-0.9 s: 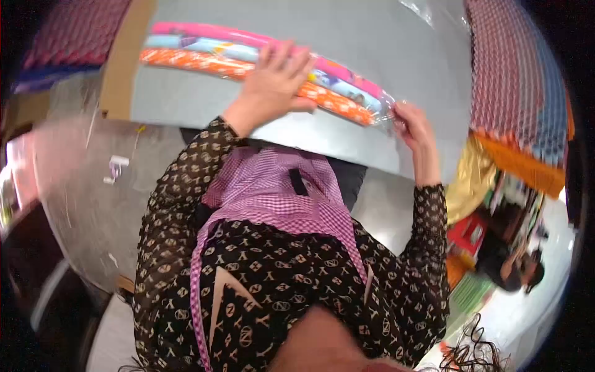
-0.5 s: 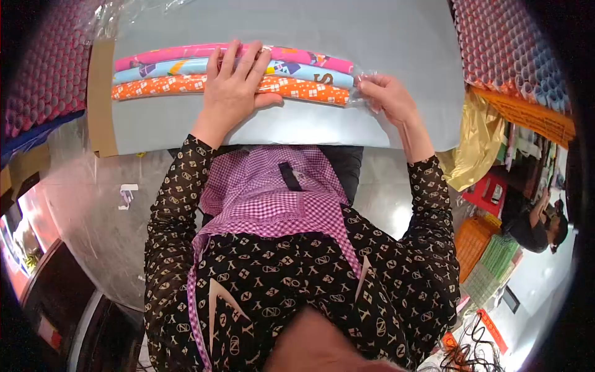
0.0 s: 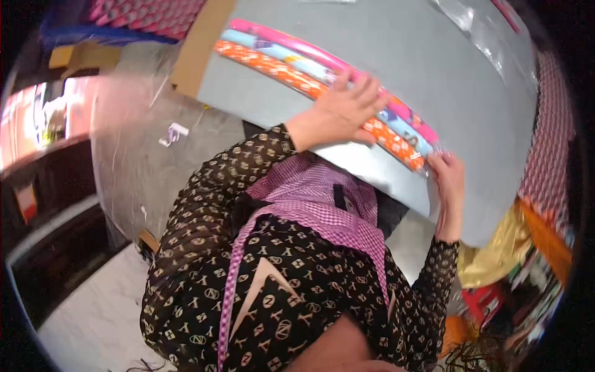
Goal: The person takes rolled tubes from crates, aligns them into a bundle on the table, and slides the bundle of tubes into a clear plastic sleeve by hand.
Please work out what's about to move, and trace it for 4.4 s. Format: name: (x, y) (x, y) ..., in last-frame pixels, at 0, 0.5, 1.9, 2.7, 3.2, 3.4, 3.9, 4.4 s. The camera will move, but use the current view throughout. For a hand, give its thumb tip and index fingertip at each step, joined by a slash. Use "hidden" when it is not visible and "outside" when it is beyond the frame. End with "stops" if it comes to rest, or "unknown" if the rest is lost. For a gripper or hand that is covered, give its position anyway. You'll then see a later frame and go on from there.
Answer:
bundle of three wrapping paper rolls in clear plastic sleeve: (337, 84) (331, 76) (322, 75) (324, 76) (324, 76) (324, 76) (330, 81) (338, 86)
right hand: (430, 155)/(429, 162) (430, 152)/(428, 154) (418, 168)/(419, 176) (415, 176)/(416, 174) (419, 167)/(419, 174) (419, 167)/(419, 174) (411, 163)/(412, 175) (420, 155)/(418, 155)

